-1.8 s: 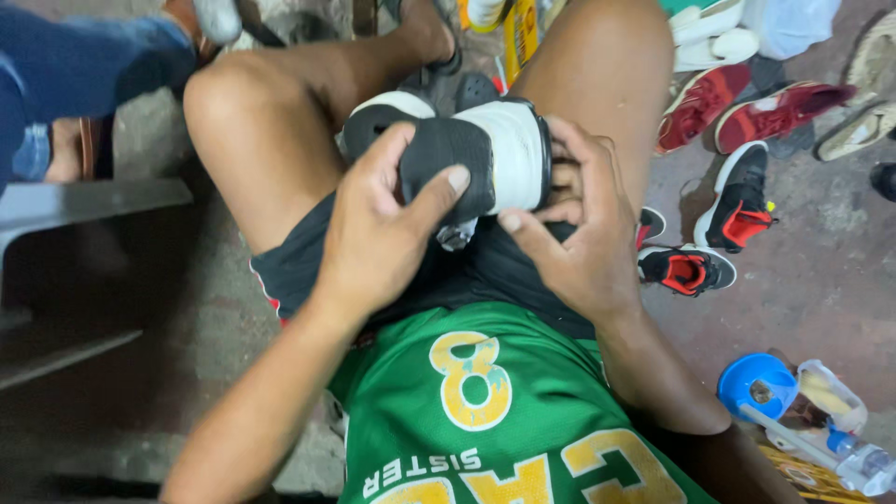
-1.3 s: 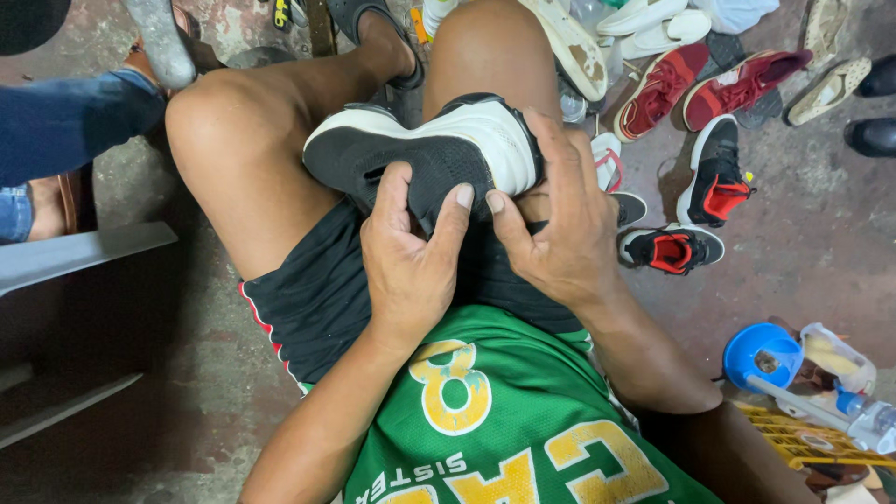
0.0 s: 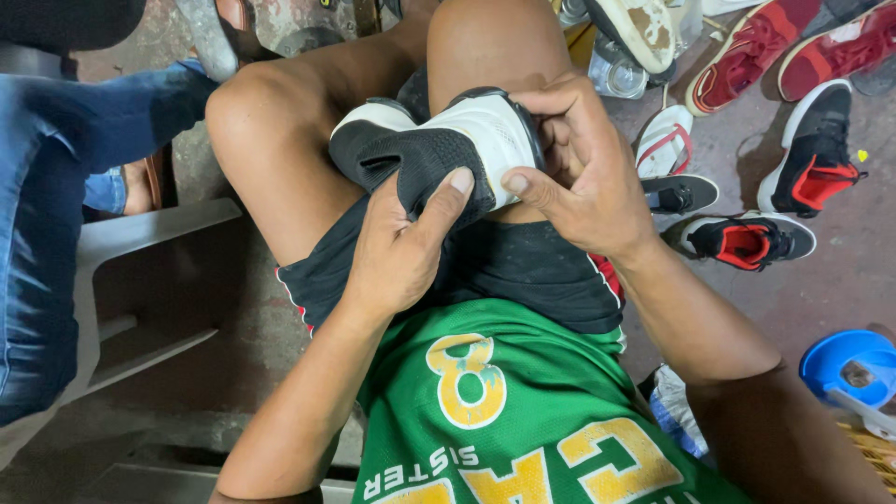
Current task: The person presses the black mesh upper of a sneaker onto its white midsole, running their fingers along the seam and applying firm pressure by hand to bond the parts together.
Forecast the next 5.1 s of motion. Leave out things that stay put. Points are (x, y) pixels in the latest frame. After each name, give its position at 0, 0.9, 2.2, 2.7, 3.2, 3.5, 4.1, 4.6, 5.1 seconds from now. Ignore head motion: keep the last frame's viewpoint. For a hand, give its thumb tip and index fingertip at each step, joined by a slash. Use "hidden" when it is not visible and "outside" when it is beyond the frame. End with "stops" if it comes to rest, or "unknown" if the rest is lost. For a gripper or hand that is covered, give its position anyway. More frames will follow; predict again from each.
black mesh sneaker with white midsole: (431, 157) (369, 166) (412, 183) (459, 221) (432, 239) (428, 240) (425, 257) (421, 264) (415, 269)
left hand: (462, 178)/(476, 163) (478, 266)/(457, 228) (418, 283)/(413, 207) (491, 317)/(475, 271) (500, 312)/(473, 275) (499, 323)/(466, 299) (450, 360)/(457, 273) (472, 353)/(476, 274) (428, 402)/(418, 359)
right hand: (505, 176)/(523, 111) (578, 210)/(516, 136) (451, 277)/(440, 173) (501, 177)/(517, 94) (574, 130)/(492, 129) (528, 120)/(456, 135) (496, 228)/(462, 178) (497, 226)/(473, 189) (494, 232)/(482, 201)

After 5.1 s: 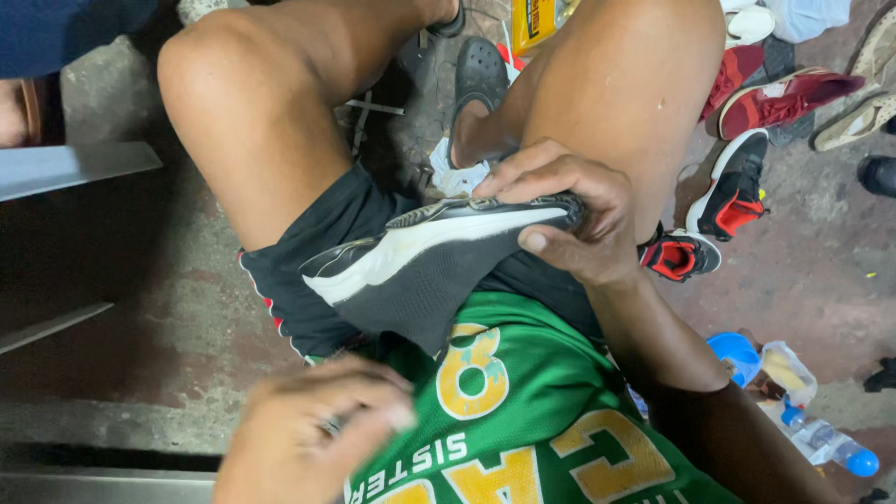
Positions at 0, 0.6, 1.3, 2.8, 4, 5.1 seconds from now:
black mesh sneaker with white midsole: (427, 267) (480, 268) (518, 281) (505, 268) (460, 263) (472, 225)
left hand: (421, 411)/(409, 363) (501, 253)/(489, 200) (524, 254)/(521, 206) (546, 291)/(518, 214) (449, 187)/(433, 144) (310, 288)/(342, 320)
right hand: (522, 238)/(511, 202) (539, 247)/(536, 197) (545, 277)/(555, 248) (583, 267)/(572, 234) (485, 157)/(487, 133) (572, 125)/(489, 72)

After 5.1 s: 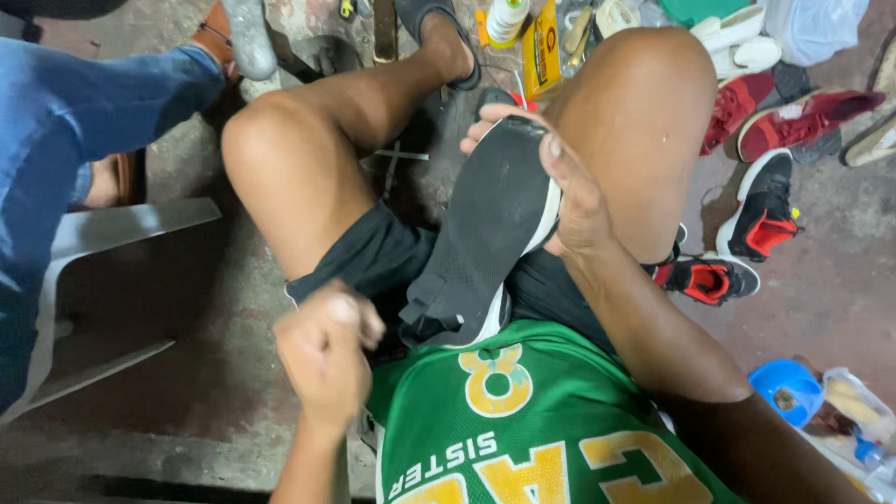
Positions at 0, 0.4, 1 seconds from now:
black mesh sneaker with white midsole: (483, 231) (476, 227) (511, 252)
left hand: (347, 290)/(374, 322) (441, 292)/(424, 290) (370, 263)/(469, 245)
right hand: (557, 138)/(490, 108) (545, 136)/(510, 101) (655, 181)/(553, 177)

